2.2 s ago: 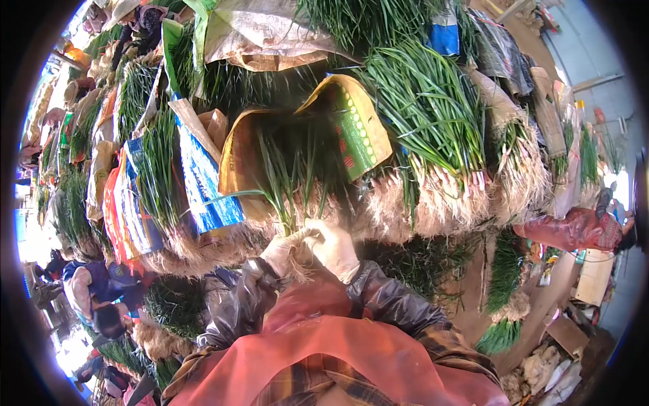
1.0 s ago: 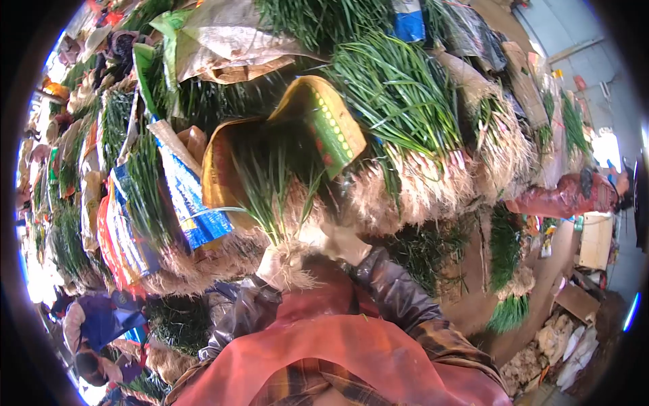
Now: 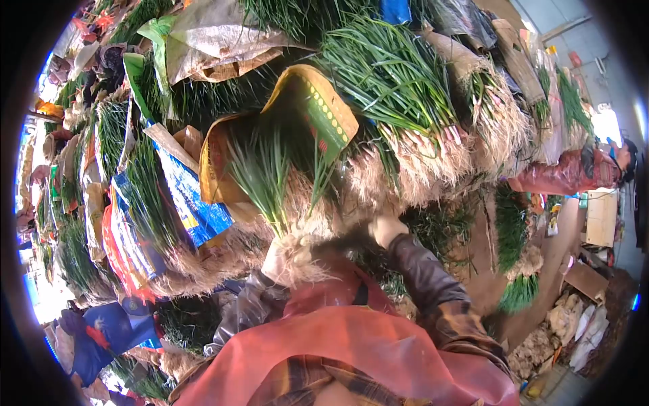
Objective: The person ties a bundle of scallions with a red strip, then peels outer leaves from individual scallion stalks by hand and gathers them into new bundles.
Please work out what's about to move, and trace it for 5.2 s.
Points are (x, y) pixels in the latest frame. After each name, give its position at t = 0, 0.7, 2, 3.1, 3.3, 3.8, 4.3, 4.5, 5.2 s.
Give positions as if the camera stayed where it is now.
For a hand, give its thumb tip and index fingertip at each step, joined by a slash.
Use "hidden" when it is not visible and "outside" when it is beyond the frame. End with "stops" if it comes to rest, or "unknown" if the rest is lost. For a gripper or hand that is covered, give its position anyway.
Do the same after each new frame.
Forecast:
thick bunch of scallions: (275, 205) (295, 205) (307, 185) (240, 225) (239, 226) (256, 216) (250, 219) (258, 210) (254, 213)
left hand: (297, 233)/(302, 238) (325, 237)/(319, 225) (332, 233)/(334, 225) (275, 242)/(282, 231) (258, 236)/(273, 223) (282, 233)/(301, 238) (275, 231)/(291, 224) (282, 220)/(295, 214) (280, 220)/(288, 218)
right hand: (372, 223)/(375, 218) (319, 218)/(319, 214) (312, 203)/(306, 206) (309, 179)/(316, 178) (310, 180)/(318, 178) (270, 214)/(271, 218) (309, 192)/(317, 188) (308, 202)/(317, 205) (302, 207)/(303, 206)

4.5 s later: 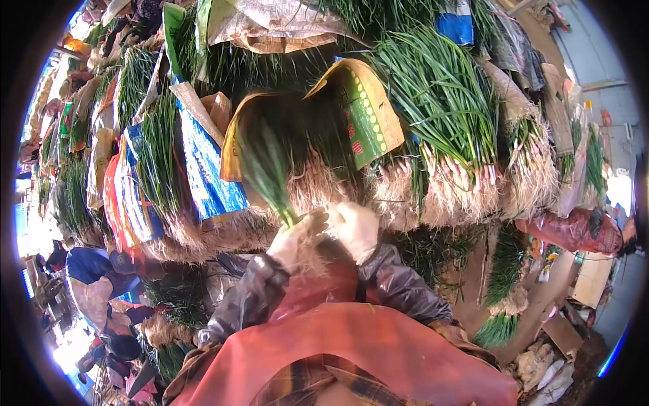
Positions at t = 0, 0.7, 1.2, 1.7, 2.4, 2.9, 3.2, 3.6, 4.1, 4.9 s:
thick bunch of scallions: (279, 201) (275, 204) (282, 208) (210, 232) (269, 187) (267, 199) (261, 206) (257, 207) (245, 196) (249, 200)
left hand: (304, 218)/(316, 213) (300, 218)/(310, 217) (306, 233)/(312, 236) (230, 271)/(248, 269) (297, 207)/(303, 207) (293, 225)/(297, 227) (283, 229)/(291, 233) (274, 226)/(283, 234) (266, 220)/(282, 208) (279, 219)/(287, 223)
right hand: (333, 204)/(341, 209) (330, 211)/(328, 209) (329, 218)/(325, 219) (330, 183)/(342, 184) (311, 228)/(316, 225) (300, 212)/(303, 211) (325, 206)/(322, 195) (285, 214)/(290, 211) (314, 152)/(324, 154) (327, 222)/(338, 219)

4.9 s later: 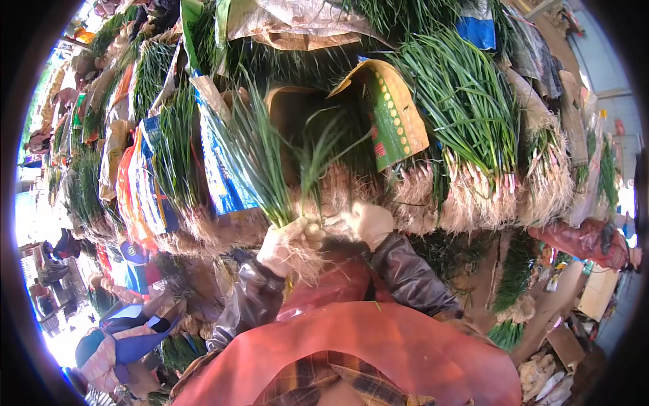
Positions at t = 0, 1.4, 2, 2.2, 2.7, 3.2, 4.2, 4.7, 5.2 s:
thick bunch of scallions: (274, 198) (245, 225) (290, 202) (285, 207) (289, 213) (249, 231) (299, 219) (291, 229) (307, 228)
left hand: (304, 218)/(312, 222) (267, 252)/(274, 252) (319, 222)/(324, 218) (308, 223)/(314, 223) (319, 234)/(323, 234) (273, 254)/(278, 245) (328, 252)/(326, 251) (323, 257)/(322, 259) (332, 274)/(334, 264)
right hand: (349, 222)/(359, 220) (362, 238)/(383, 242) (333, 226)/(336, 225) (330, 196)/(341, 203) (317, 213)/(311, 218) (327, 227)/(334, 223) (329, 222)/(337, 227) (335, 213)/(336, 225) (372, 221)/(378, 232)

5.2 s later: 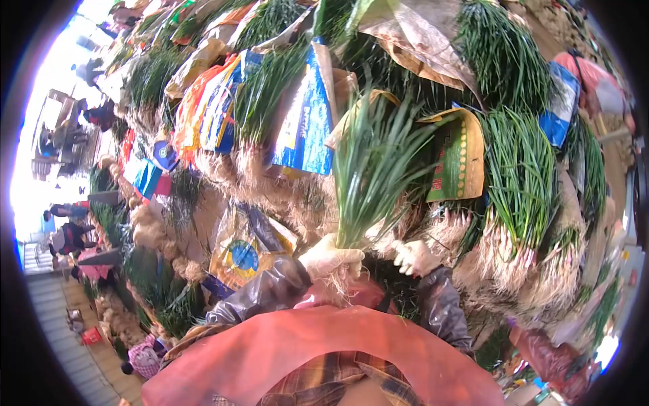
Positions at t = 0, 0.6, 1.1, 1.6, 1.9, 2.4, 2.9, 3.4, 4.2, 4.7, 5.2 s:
thick bunch of scallions: (357, 208) (235, 106) (256, 118) (253, 119) (253, 119) (253, 119) (253, 119) (253, 119) hidden hidden hidden
red tying strip: hidden hidden hidden (228, 111) (236, 108) (239, 108) (235, 123) (269, 100) stops
left hand: (361, 254)/(364, 249) (256, 150)/(264, 144) (246, 136)/(248, 139) (224, 126)/(224, 128) (232, 116)/(233, 116) (230, 114)/(231, 117) (223, 112)/(224, 113) (224, 122)/(222, 116) (379, 205)/(385, 212) (367, 227)/(366, 233) (364, 238)/(363, 240)
right hand: (404, 237)/(403, 249) (217, 79)/(225, 67) (280, 148)/(281, 152) (279, 110)/(285, 109) (276, 94)/(278, 96) (280, 108)/(290, 109) (281, 108)/(282, 109) (269, 121)/(275, 115) (372, 221)/(373, 222) (368, 214)/(372, 214) (377, 207)/(371, 213)

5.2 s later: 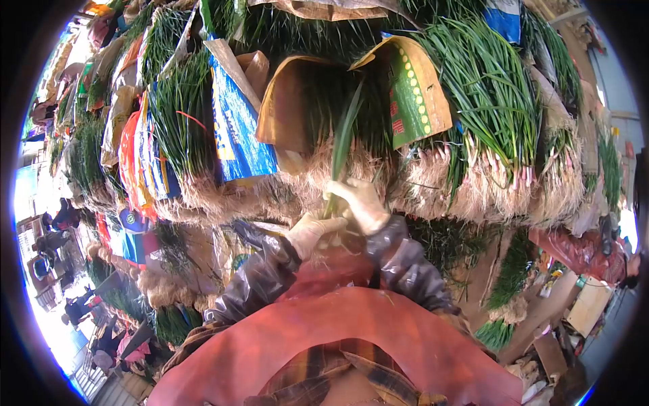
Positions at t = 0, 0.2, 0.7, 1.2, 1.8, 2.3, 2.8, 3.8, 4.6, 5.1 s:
small bunch of scallions: (337, 171) (333, 178) (288, 174) (311, 168) (310, 172) (289, 169) (300, 170) (309, 177) (309, 196) (293, 195)
left hand: (341, 225)/(341, 226) (336, 219)/(341, 223) (299, 200)/(322, 188) (310, 184)/(322, 198) (315, 200)/(328, 216) (300, 198)/(318, 187) (317, 190)/(325, 184) (323, 195)/(336, 199) (331, 229)/(328, 230) (319, 226)/(321, 232)
right hand: (341, 190)/(338, 196) (359, 178)/(359, 186) (366, 144)/(370, 147) (338, 174)/(344, 156) (330, 180)/(328, 184) (339, 150)/(353, 144) (373, 180)/(380, 175) (338, 176)/(342, 173) (363, 183)/(365, 186) (361, 203)/(369, 202)

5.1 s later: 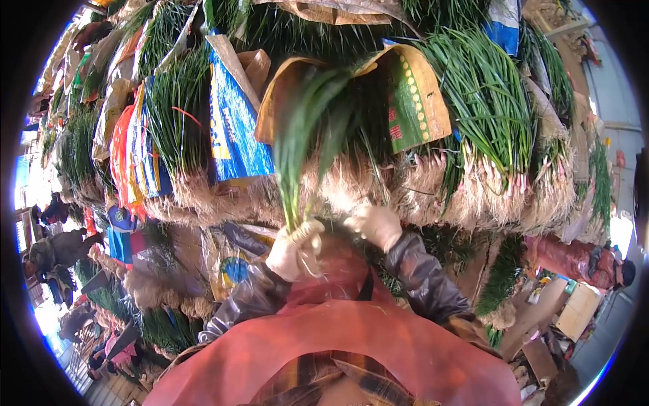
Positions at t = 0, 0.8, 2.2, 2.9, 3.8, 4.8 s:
small bunch of scallions: (292, 195) (317, 183) (289, 178) (290, 177) (296, 187) (302, 191)
left hand: (318, 227)/(320, 233) (337, 216)/(334, 216) (305, 211)/(311, 206) (324, 214)/(325, 207) (306, 212)/(318, 210) (306, 225)/(320, 223)
right hand: (357, 206)/(365, 205) (339, 191)/(339, 195) (340, 149)/(347, 152) (371, 179)/(360, 188) (352, 181)/(350, 183) (337, 194)/(331, 199)

